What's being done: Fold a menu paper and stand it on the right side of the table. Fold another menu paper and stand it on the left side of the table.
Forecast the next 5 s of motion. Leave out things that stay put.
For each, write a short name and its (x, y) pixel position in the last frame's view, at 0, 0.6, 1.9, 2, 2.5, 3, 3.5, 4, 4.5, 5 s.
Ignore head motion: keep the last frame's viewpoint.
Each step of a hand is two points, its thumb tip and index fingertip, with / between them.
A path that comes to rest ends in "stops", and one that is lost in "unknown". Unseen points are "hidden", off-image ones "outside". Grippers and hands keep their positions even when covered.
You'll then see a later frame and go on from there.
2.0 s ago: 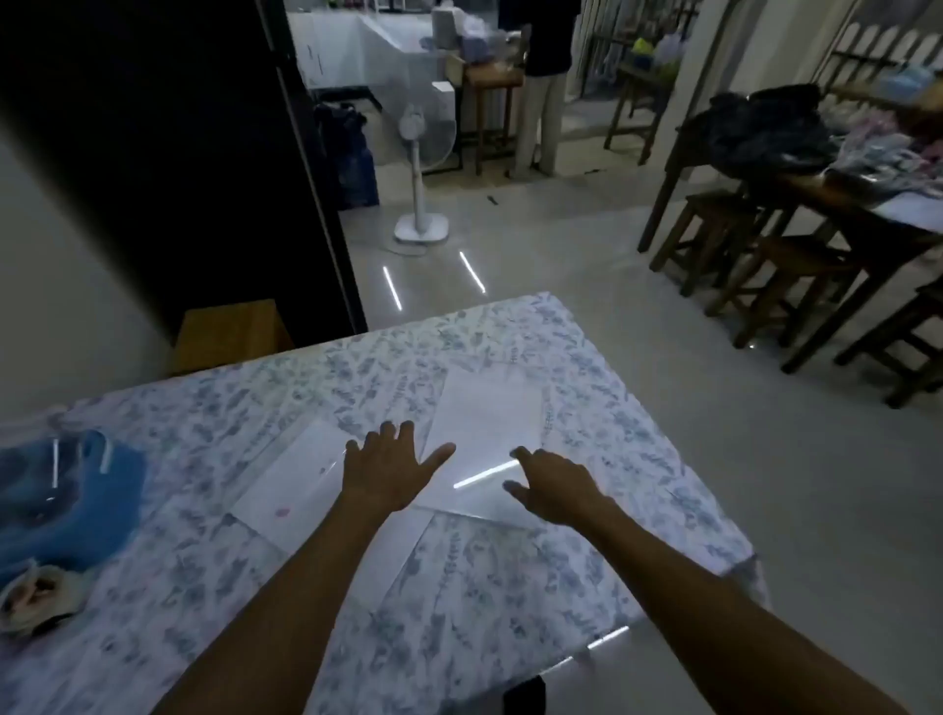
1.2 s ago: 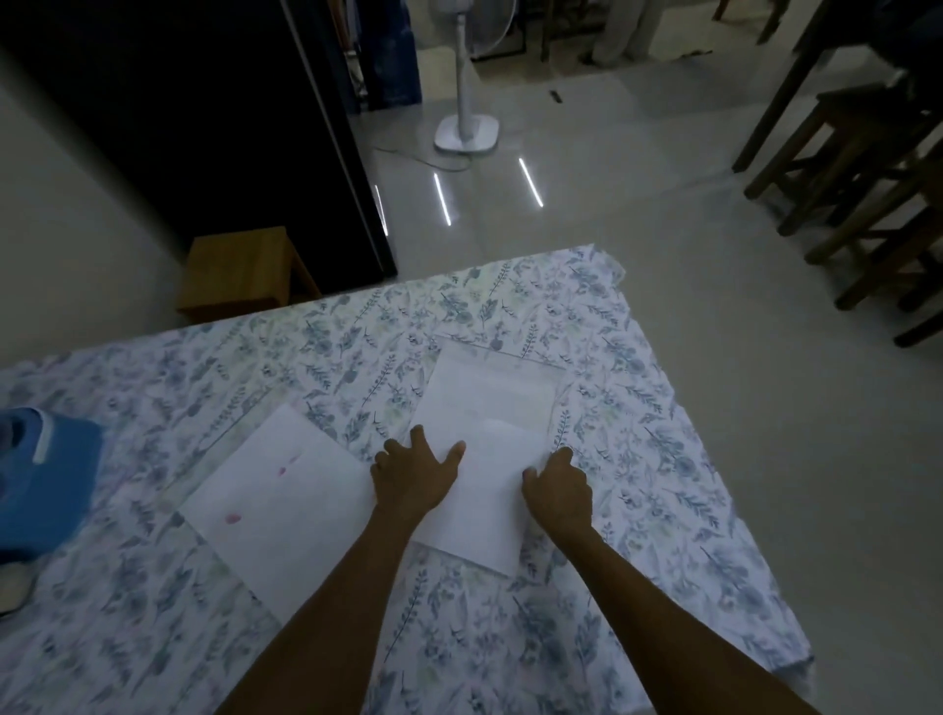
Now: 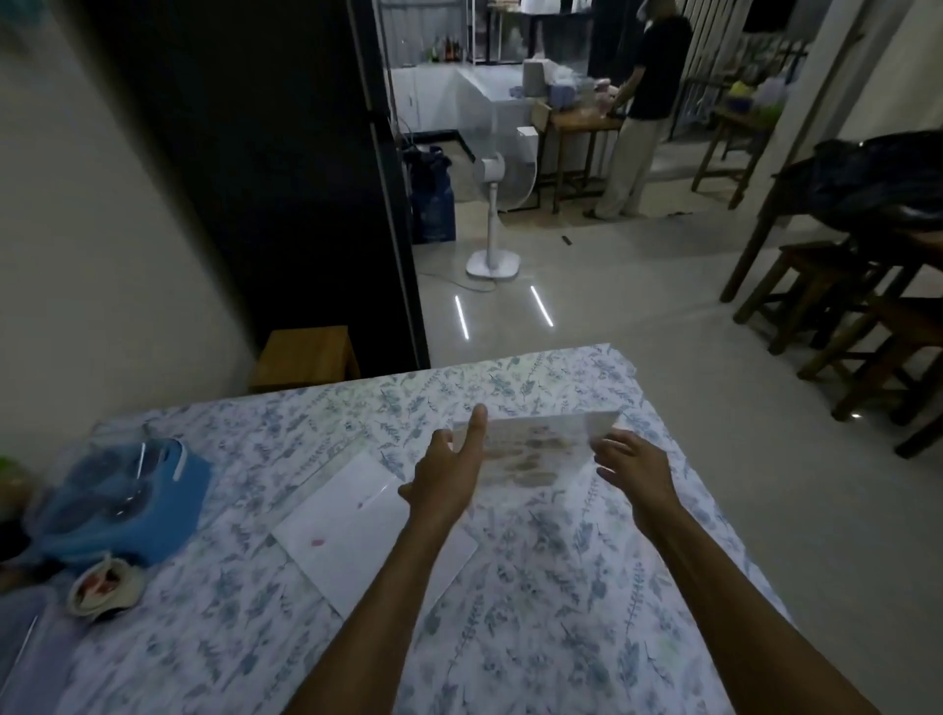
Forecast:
Thai food menu stand: (533, 450) (507, 421) (505, 429) stops
Chinese food menu stand: (361, 531) (361, 531) (371, 548) (372, 549) (344, 544) (289, 522) (292, 487) (299, 463) stops
left hand: (479, 406)/(456, 429) (455, 416)/(444, 414) (339, 594)/(327, 595) (347, 601)/(333, 606) (288, 574)/(277, 582) (176, 494)/(174, 517) (209, 455)/(191, 460) (228, 427)/(206, 417) (234, 426)/(208, 412) (244, 414)/(226, 384)
right hand: (596, 444)/(594, 439) (558, 392)/(563, 399) (422, 552)/(452, 526) (420, 558)/(450, 530) (393, 546)/(410, 535) (314, 502)/(343, 485) (332, 455)/(346, 401) (330, 433)/(348, 363) (340, 426)/(345, 356) (369, 451)/(359, 375)

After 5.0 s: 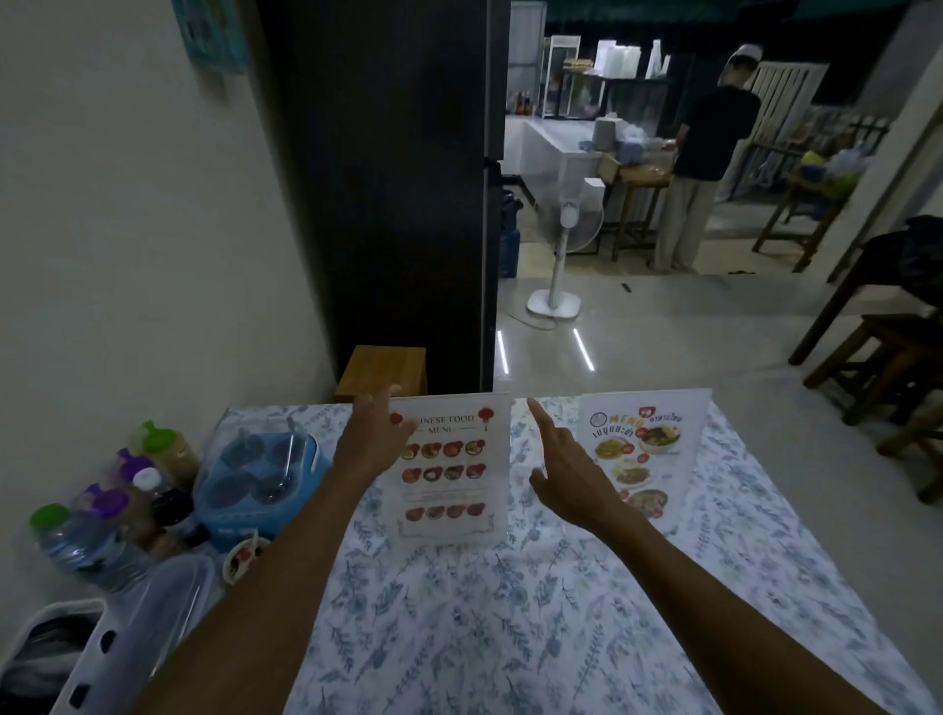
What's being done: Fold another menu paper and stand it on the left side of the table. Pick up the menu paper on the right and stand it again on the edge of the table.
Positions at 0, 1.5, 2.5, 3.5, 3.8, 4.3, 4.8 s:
Thai food menu stand: (638, 463) (635, 459) (682, 411) (691, 358) (685, 360) stops
left hand: (416, 419)/(398, 390) (608, 450)/(577, 431) (644, 407)/(628, 393) (672, 350)/(657, 342) (667, 351)/(649, 347) (666, 370)/(646, 353) (662, 370)/(639, 354)
right hand: (531, 467)/(535, 396) (679, 461)/(686, 445) (731, 410)/(740, 416) (735, 350)/(743, 356) (731, 360)/(737, 361) (735, 373)/(736, 367) (755, 382)/(756, 374)

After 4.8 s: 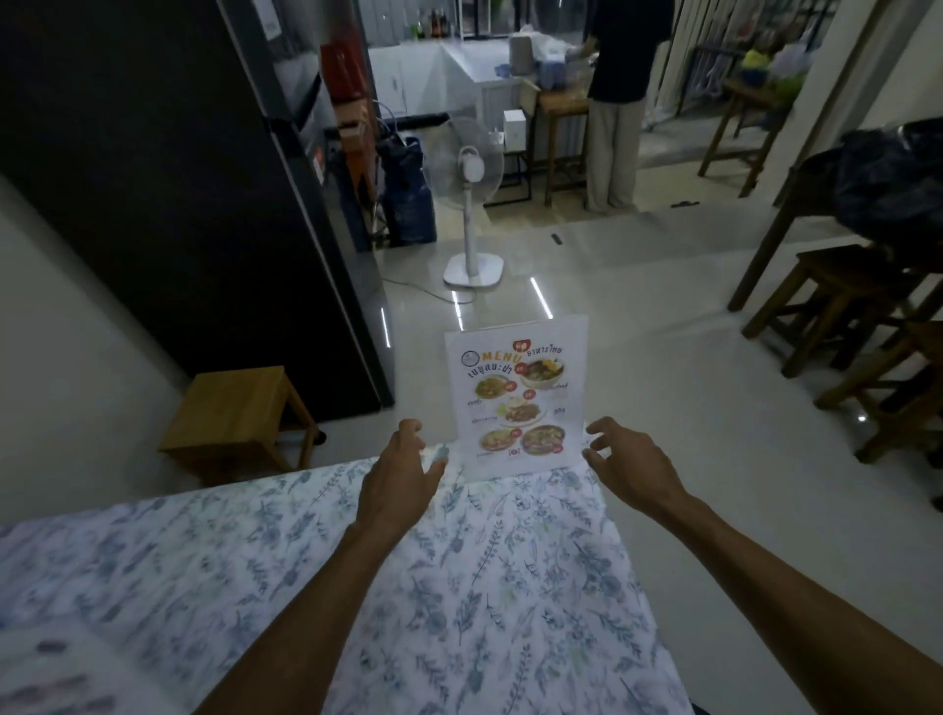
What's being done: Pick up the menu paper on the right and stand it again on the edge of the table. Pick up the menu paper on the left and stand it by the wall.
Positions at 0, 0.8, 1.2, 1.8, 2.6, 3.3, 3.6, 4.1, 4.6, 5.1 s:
Chinese food menu stand: (66, 678) (66, 678) (66, 678) (72, 698) outside outside outside outside outside outside
left hand: (445, 452)/(419, 425) outside outside outside outside outside outside outside outside outside
right hand: (584, 449)/(592, 429) outside outside/(118, 698) (139, 697)/(134, 682) outside outside outside outside outside outside

